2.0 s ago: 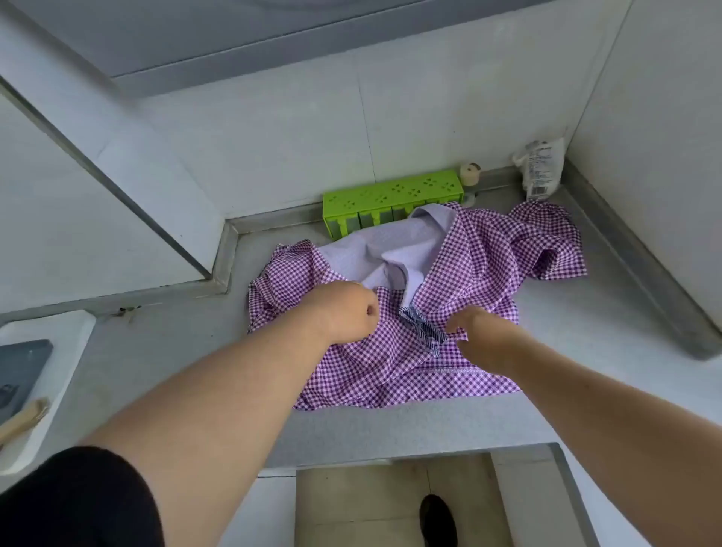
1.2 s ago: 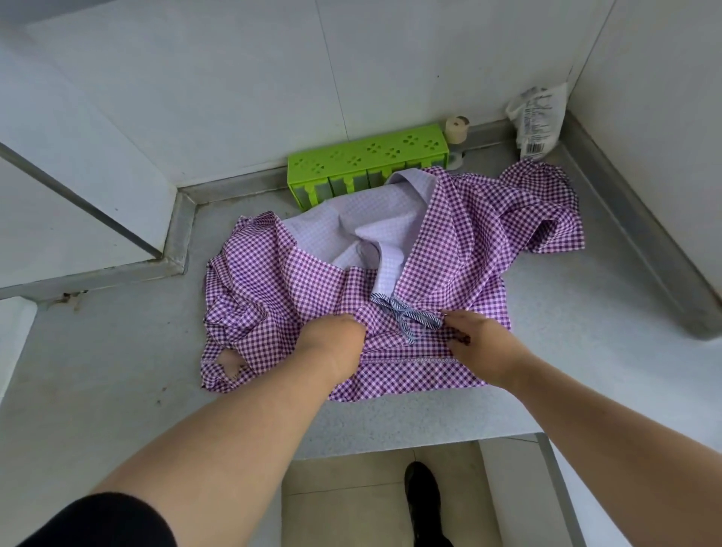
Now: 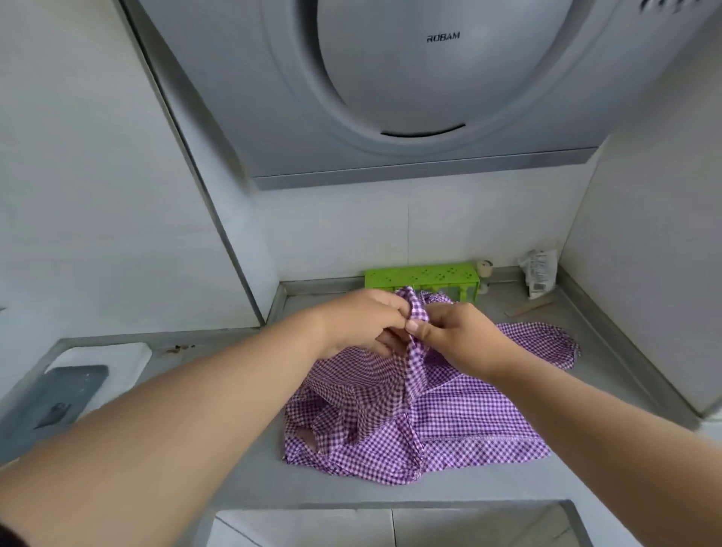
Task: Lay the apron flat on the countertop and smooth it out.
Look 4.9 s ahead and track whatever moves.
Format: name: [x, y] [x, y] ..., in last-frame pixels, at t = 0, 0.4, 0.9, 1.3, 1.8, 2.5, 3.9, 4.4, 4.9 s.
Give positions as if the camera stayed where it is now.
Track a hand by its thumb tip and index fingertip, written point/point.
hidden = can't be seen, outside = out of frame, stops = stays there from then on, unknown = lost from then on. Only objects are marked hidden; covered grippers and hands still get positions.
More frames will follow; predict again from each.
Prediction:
purple gingham apron: [412, 400] [400, 423] [431, 420] [408, 417] [356, 448] outside outside outside outside
left hand: [402, 328]/[411, 333] [350, 274]/[360, 280] [385, 287]/[404, 295] [335, 257]/[349, 271] [222, 267]/[246, 277] [304, 386]/[306, 384] outside [150, 436]/[171, 450] outside
right hand: [405, 323]/[429, 343] [402, 301]/[401, 322] [446, 224]/[397, 236] [452, 264]/[429, 272] [408, 323]/[426, 345] [280, 376]/[302, 364] [458, 503]/[454, 508] [516, 387]/[492, 370] [508, 536]/[479, 546]

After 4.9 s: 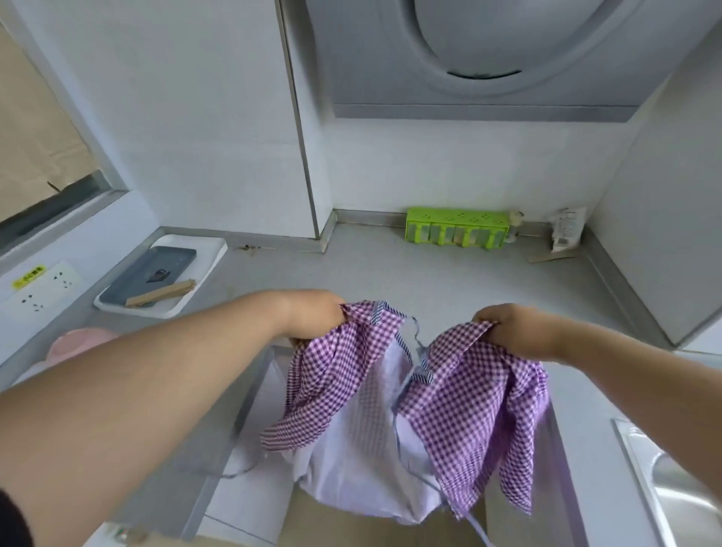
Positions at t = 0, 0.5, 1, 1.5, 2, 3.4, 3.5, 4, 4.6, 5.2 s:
purple gingham apron: [412, 412] [453, 353] [432, 300] [444, 282] [452, 283] [446, 319] [447, 321] [459, 305] [456, 310] [450, 319]
left hand: [347, 316]/[341, 338] [389, 243]/[379, 267] [385, 190]/[382, 215] [405, 186]/[403, 205] [418, 194]/[418, 210] [437, 305]/[448, 285] [436, 305]/[447, 285] [437, 306]/[447, 287] [438, 304]/[449, 285] [415, 289]/[424, 279]
right hand: [490, 332]/[470, 337] [540, 240]/[552, 280] [503, 195]/[521, 229] [498, 184]/[507, 212] [484, 191]/[488, 213] [510, 322]/[517, 329] [513, 327]/[516, 335] [580, 249]/[574, 247] [536, 310]/[540, 297] [428, 292]/[435, 279]

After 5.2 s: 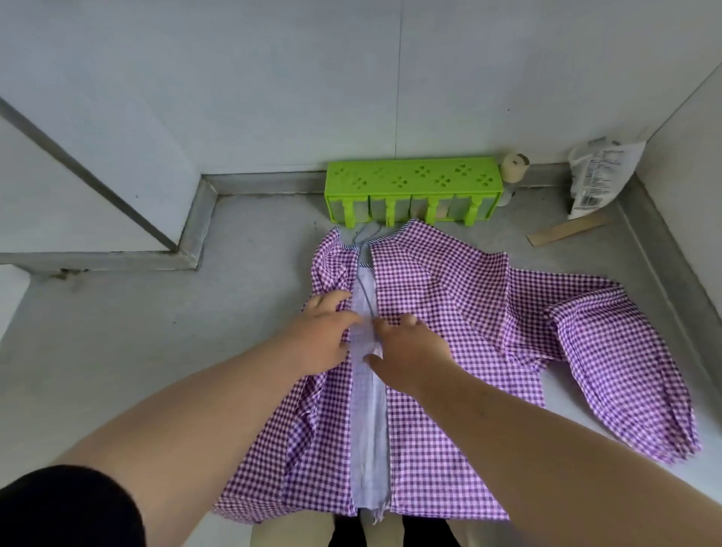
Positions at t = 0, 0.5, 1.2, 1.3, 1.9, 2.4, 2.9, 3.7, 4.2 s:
purple gingham apron: [406, 400] [404, 360] [351, 374] [353, 375] [352, 368] [360, 370] [354, 377] stops
left hand: [344, 345]/[361, 316] [287, 369]/[285, 371] [225, 355]/[226, 340] [233, 410]/[233, 393] [108, 361]/[72, 330] [207, 413]/[202, 384] [273, 400]/[263, 353] [252, 435]/[251, 346] [231, 439]/[247, 344]
right hand: [366, 355]/[379, 315] [340, 361]/[376, 319] [361, 360]/[384, 328] [361, 361]/[383, 330] [362, 362]/[389, 336] [360, 361]/[389, 335] [361, 347]/[374, 342] [315, 463]/[316, 434] [340, 477]/[345, 447]

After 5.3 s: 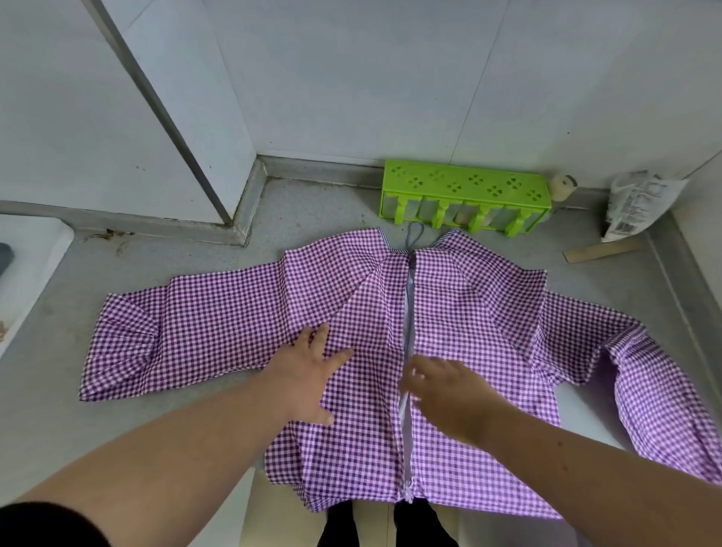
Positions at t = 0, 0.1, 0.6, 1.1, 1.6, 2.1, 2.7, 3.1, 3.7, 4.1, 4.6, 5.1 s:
purple gingham apron: [400, 367] [405, 365] [406, 371] [399, 391] [376, 389] [343, 368] [360, 358] [381, 368] [412, 361] [410, 360] [389, 365] [384, 350]
left hand: [333, 416]/[351, 341] [336, 401]/[351, 332] [339, 386]/[348, 331] [351, 362]/[358, 315] [236, 359]/[226, 317] [97, 349]/[28, 342] [280, 368]/[278, 312] [369, 365]/[384, 309] [414, 384]/[413, 306] [411, 387]/[417, 308] [372, 302]/[379, 277] [319, 281]/[288, 250]
right hand: [419, 403]/[399, 384] [424, 392]/[417, 342] [443, 391]/[427, 354] [383, 360]/[372, 318] [339, 373]/[341, 305] [319, 355]/[319, 288] [369, 328]/[365, 284] [416, 347]/[430, 310] [596, 402]/[628, 379] [583, 390]/[632, 369] [449, 366]/[437, 326] [478, 301]/[477, 269]

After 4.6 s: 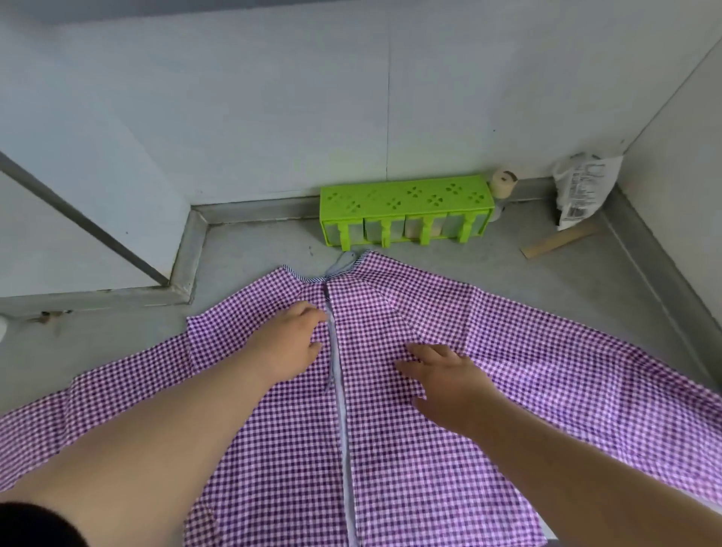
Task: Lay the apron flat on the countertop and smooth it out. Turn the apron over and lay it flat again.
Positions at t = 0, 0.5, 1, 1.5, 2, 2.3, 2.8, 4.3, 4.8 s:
purple gingham apron: [350, 406] [347, 388] [343, 387] [345, 398] [342, 412] [343, 409] [341, 409] [278, 453] hidden
left hand: [322, 341]/[328, 311] [271, 326]/[235, 298] [266, 320]/[248, 327] [261, 317]/[251, 318] [361, 383]/[357, 320] [361, 391]/[358, 321] [288, 326]/[269, 283] outside/[178, 31] unknown
right hand: [413, 396]/[395, 353] [435, 318]/[429, 284] [415, 310]/[430, 282] [390, 341]/[404, 304] [368, 358]/[364, 308] [445, 340]/[458, 302] [388, 333]/[393, 297] [210, 109]/[208, 90] unknown

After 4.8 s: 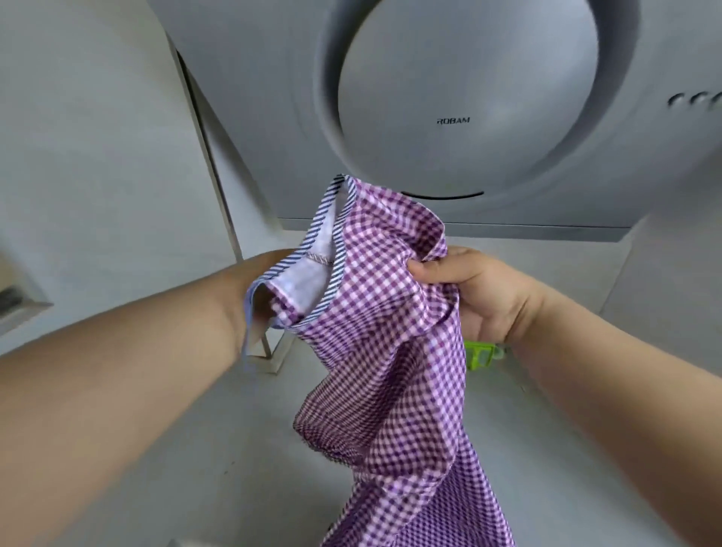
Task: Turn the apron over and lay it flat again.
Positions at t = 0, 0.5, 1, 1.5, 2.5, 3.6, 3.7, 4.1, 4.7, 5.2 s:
purple gingham apron: [395, 389] [352, 459] outside outside outside [422, 497] [428, 490] [414, 489] [405, 491] [408, 489]
right hand: [400, 280]/[370, 276] [397, 301]/[380, 304] [357, 411]/[354, 424] [237, 505]/[244, 512] outside [588, 428]/[624, 459] [578, 451]/[604, 474] [568, 520]/[544, 494] [535, 521]/[535, 505] [522, 464]/[524, 470]

